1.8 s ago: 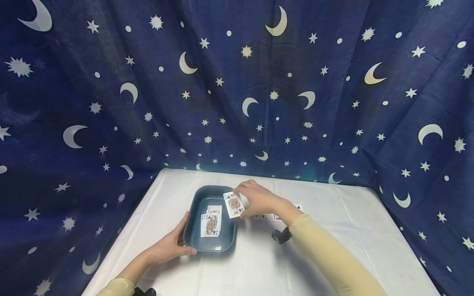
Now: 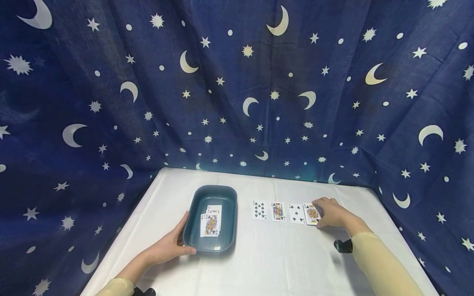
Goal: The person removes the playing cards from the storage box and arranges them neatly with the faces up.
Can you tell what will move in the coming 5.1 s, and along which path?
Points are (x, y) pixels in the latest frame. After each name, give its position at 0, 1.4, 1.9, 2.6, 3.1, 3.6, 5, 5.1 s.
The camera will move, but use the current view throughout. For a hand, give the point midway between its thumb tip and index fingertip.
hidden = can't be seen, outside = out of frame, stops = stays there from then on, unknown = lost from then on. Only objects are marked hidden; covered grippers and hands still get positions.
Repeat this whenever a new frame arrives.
right hand: (317, 216) (321, 218) (321, 218) (314, 207) (278, 198) (230, 214) (216, 229) (216, 229)

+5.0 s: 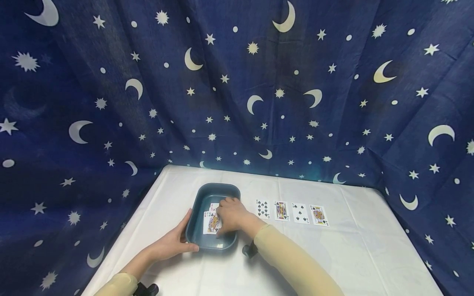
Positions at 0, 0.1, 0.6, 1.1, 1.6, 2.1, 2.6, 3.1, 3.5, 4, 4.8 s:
queen of spades card: (213, 223) (213, 223) (213, 222) (214, 222) (214, 220) (216, 212) (249, 200) (293, 206) (325, 216) (336, 218) (339, 218)
right hand: (219, 227) (219, 227) (219, 226) (219, 225) (218, 223) (220, 216) (253, 202) (297, 208) (330, 219) (343, 222) (346, 221)

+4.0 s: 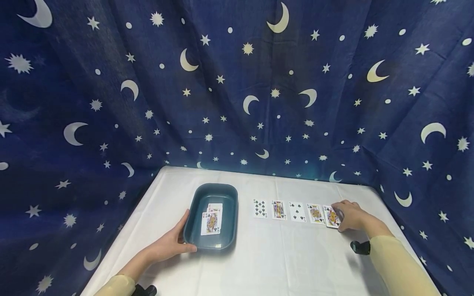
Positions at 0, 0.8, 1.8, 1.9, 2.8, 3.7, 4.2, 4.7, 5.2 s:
right hand: (340, 220) (342, 219) (343, 218) (342, 218) (294, 196) (222, 213) (215, 224) stops

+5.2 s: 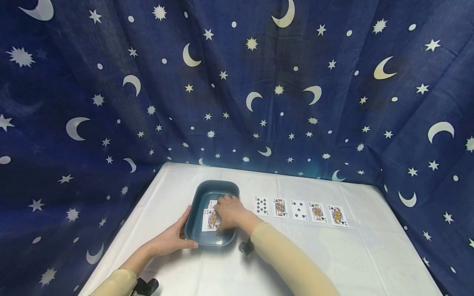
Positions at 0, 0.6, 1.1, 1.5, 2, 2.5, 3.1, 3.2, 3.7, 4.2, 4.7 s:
queen of spades card: (213, 220) (213, 218) (213, 218) (212, 212) (224, 201) (255, 199) (264, 220) (265, 223) (262, 231) stops
right hand: (216, 223) (217, 223) (218, 222) (216, 217) (228, 203) (259, 201) (269, 222) (269, 225) (267, 233) stops

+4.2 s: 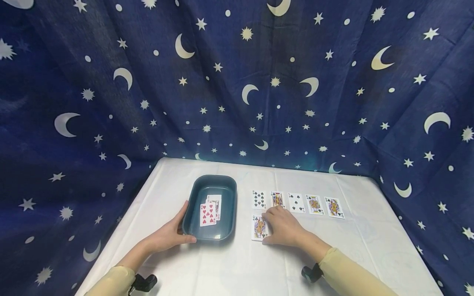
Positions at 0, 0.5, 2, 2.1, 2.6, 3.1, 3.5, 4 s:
right hand: (264, 230) (264, 229) (263, 229) (263, 229) (263, 228) (252, 209) (232, 205) (215, 208)

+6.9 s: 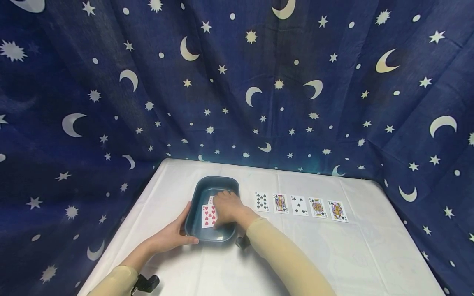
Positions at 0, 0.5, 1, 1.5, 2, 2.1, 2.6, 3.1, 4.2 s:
nine of hearts card: (210, 215) (209, 214) (224, 201) (256, 200) (276, 215) (278, 218) (283, 227) (282, 231) (283, 231)
right hand: (215, 218) (213, 215) (227, 203) (260, 203) (281, 217) (283, 219) (288, 229) (287, 234) (288, 234)

